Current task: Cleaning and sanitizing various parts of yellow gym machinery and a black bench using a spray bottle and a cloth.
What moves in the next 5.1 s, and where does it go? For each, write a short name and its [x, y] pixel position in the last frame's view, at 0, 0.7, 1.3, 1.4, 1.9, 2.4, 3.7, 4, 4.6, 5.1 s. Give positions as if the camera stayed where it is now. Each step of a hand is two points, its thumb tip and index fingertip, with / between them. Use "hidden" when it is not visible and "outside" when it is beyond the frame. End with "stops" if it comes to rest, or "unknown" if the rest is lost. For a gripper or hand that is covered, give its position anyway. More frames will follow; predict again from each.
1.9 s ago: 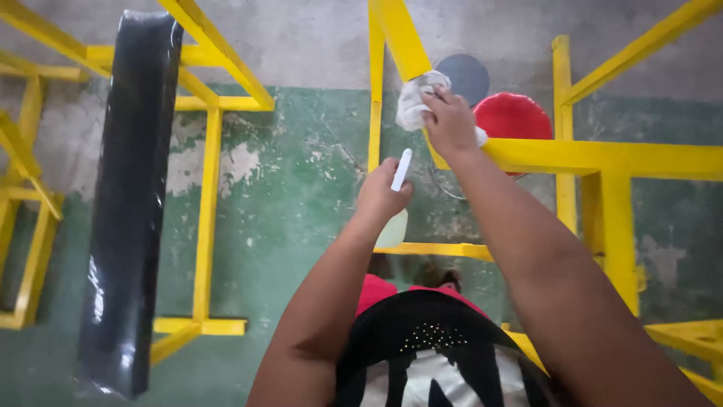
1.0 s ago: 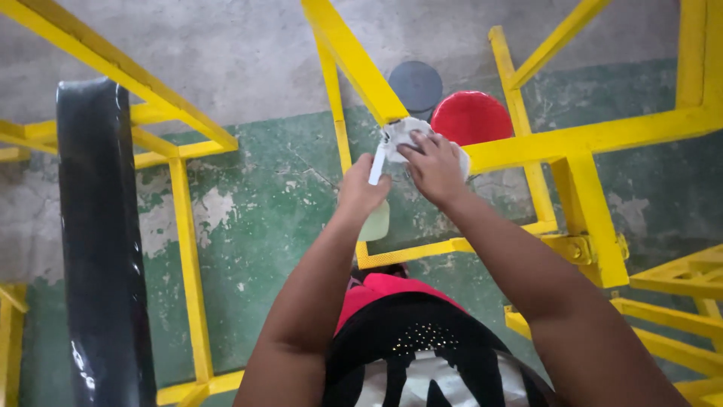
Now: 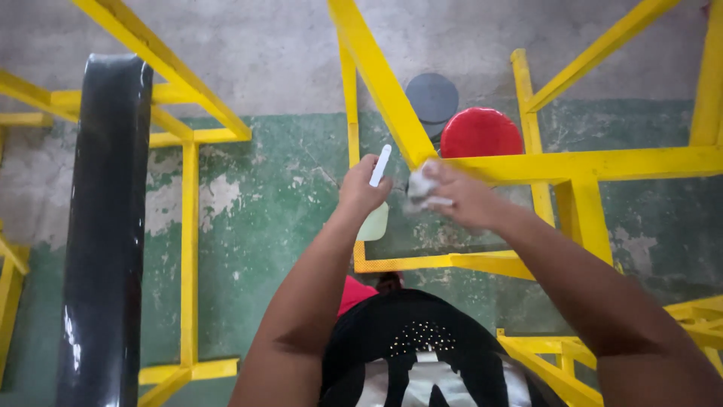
pale green spray bottle with white nozzle: [375, 199] [343, 124] [349, 121] [352, 122] [353, 140] [341, 133] [311, 62] [309, 61] [297, 44] [274, 26]
white-grey cleaning cloth: [425, 188] [393, 94] [423, 131] [416, 126] [430, 159] [425, 138] [378, 78] [411, 133] [382, 105] [361, 19]
left hand: [387, 178]/[380, 165] [362, 107]/[363, 96] [374, 112]/[377, 105] [376, 112]/[381, 103] [377, 130]/[383, 121] [364, 123]/[371, 116] [333, 58]/[362, 37] [329, 59]/[361, 36] [316, 37]/[341, 22] [294, 19]/[312, 10]
right hand: [432, 214]/[427, 203] [376, 103]/[387, 79] [406, 140]/[424, 124] [394, 129]/[415, 112] [427, 198]/[432, 163] [413, 158]/[422, 135] [361, 89]/[375, 69] [398, 144]/[412, 126] [390, 96]/[400, 96] [353, 45]/[358, 15]

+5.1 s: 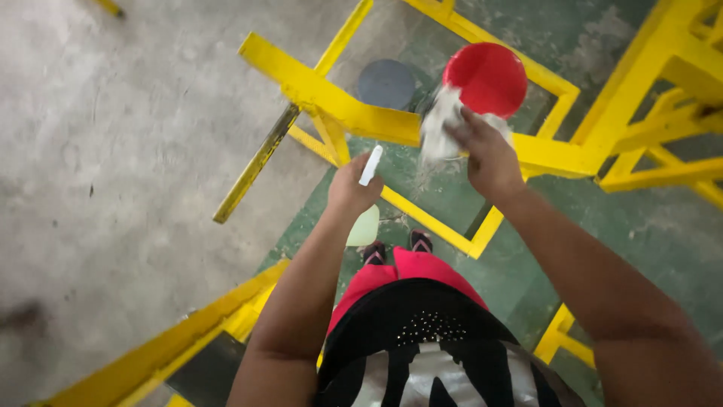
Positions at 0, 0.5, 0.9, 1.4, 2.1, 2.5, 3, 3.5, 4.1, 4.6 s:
pale green spray bottle with white nozzle: [365, 202] [379, 200] [381, 201] [436, 200] [384, 183] [321, 168] [341, 166] [349, 177] [357, 185] [343, 202]
white-grey cleaning cloth: [454, 127] [433, 127] [396, 125] [525, 146] [496, 131] [351, 107] [517, 150] [401, 123] [564, 149] [359, 126]
left hand: [377, 180]/[375, 157] [382, 176]/[370, 157] [381, 176]/[374, 168] [447, 180]/[437, 163] [394, 163]/[388, 152] [333, 149]/[331, 131] [358, 152]/[361, 120] [365, 162]/[366, 119] [371, 167]/[357, 125] [352, 178]/[322, 142]
right hand: [468, 152]/[450, 126] [414, 155]/[406, 148] [390, 147]/[376, 140] [525, 173]/[504, 165] [488, 160]/[488, 131] [342, 130]/[338, 101] [502, 165]/[506, 163] [405, 149]/[399, 123] [546, 160]/[568, 139] [358, 142]/[344, 122]

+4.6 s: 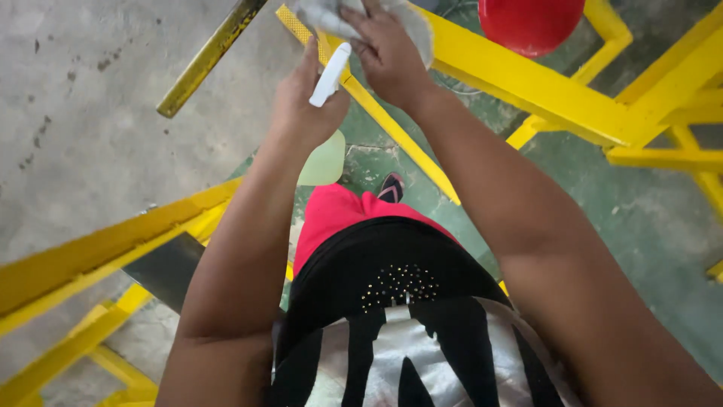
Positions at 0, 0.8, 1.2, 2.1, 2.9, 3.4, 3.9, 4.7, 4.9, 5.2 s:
pale green spray bottle with white nozzle: [324, 124] [292, 120] [270, 92] [283, 63] [306, 15] outside outside outside outside outside
white-grey cleaning cloth: [361, 23] outside outside outside outside outside outside outside outside outside
left hand: [340, 95]/[309, 36] [299, 88]/[269, 42] [285, 63]/[256, 9] [293, 32]/outside outside outside outside outside outside outside
right hand: [356, 46]/[342, 13] [316, 7]/[318, 2] [339, 13]/outside outside outside outside outside outside outside outside

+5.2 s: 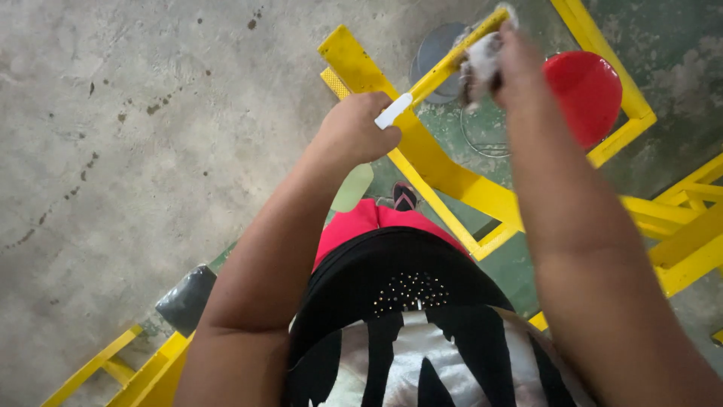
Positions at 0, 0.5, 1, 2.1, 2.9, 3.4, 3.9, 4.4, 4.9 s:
pale green spray bottle with white nozzle: [365, 156] [365, 171] [361, 209] [370, 216] [312, 168] [309, 175] [329, 171] [342, 155] [324, 141]
white-grey cleaning cloth: [483, 57] [439, 143] [369, 105] [352, 69] [317, 26] [355, 44] [375, 92] [385, 80] [339, 45]
left hand: [392, 132]/[390, 118] [388, 145]/[385, 128] [374, 180]/[367, 166] [381, 185]/[373, 175] [314, 131]/[313, 125] [312, 138]/[312, 127] [338, 138]/[338, 133] [355, 121]/[354, 107] [332, 101]/[335, 92]
right hand: [507, 22]/[491, 30] [419, 101]/[433, 123] [384, 124]/[371, 104] [363, 83]/[352, 66] [304, 39]/[305, 27] [354, 104]/[363, 96] [392, 126]/[378, 125] [378, 99]/[376, 64] [325, 20]/[329, 25]

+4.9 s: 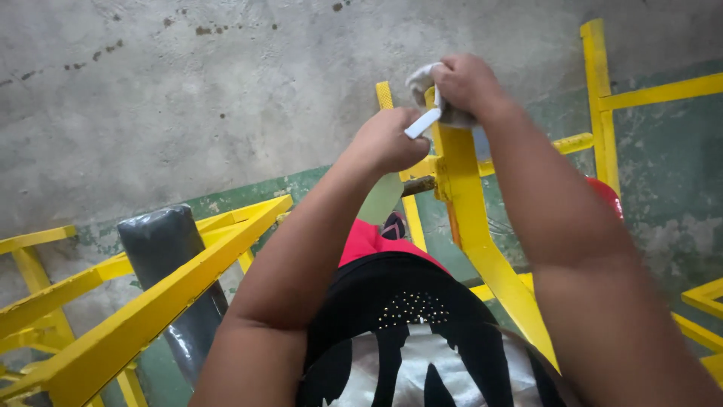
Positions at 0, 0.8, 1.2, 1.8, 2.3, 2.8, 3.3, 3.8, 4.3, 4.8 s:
pale green spray bottle with white nozzle: [392, 170] [361, 214] [348, 271] [303, 282] [252, 287] [264, 274] [266, 279] [257, 281] [240, 278] [247, 291]
white-grey cleaning cloth: [437, 90] [425, 146] [408, 176] [407, 182] [302, 204] [410, 184] [426, 168] [416, 168] [304, 203] [387, 175]
left hand: [420, 142]/[424, 133] [386, 184]/[388, 164] [364, 241]/[364, 229] [314, 253]/[316, 234] [266, 258]/[269, 244] [281, 252]/[289, 235] [286, 261]/[292, 245] [275, 257]/[284, 242] [254, 256]/[259, 237] [261, 270]/[271, 252]
right hand: [439, 65]/[438, 69] [405, 177]/[398, 161] [403, 202]/[398, 173] [407, 205]/[393, 182] [306, 230]/[283, 216] [407, 219]/[408, 198] [408, 172]/[432, 169] [433, 170]/[426, 152] [310, 201]/[298, 193] [389, 192]/[399, 184]

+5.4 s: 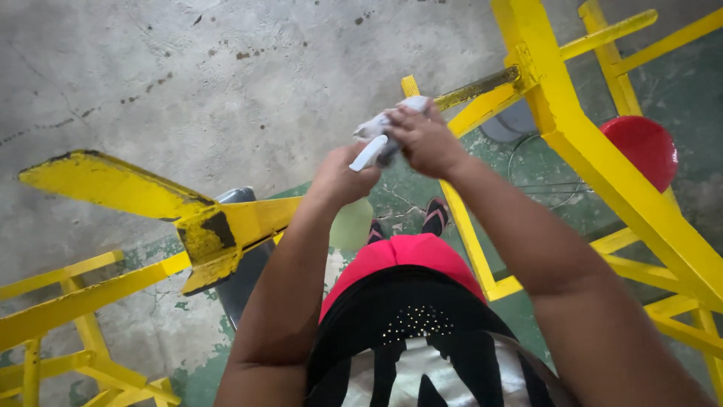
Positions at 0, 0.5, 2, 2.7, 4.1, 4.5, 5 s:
pale green spray bottle with white nozzle: [356, 200] [345, 225] [281, 368] [131, 324] [151, 365] [201, 363] [268, 358]
white-grey cleaning cloth: [391, 122] [377, 121] hidden [83, 188] [189, 287] [282, 225] [274, 207]
left hand: [374, 170]/[376, 156] [360, 193]/[358, 175] [267, 337]/[235, 318] [109, 289]/[88, 259] [141, 338]/[130, 309] [199, 335]/[188, 309] [265, 328]/[249, 306]
right hand: [403, 144]/[390, 125] [380, 142]/[377, 115] unknown

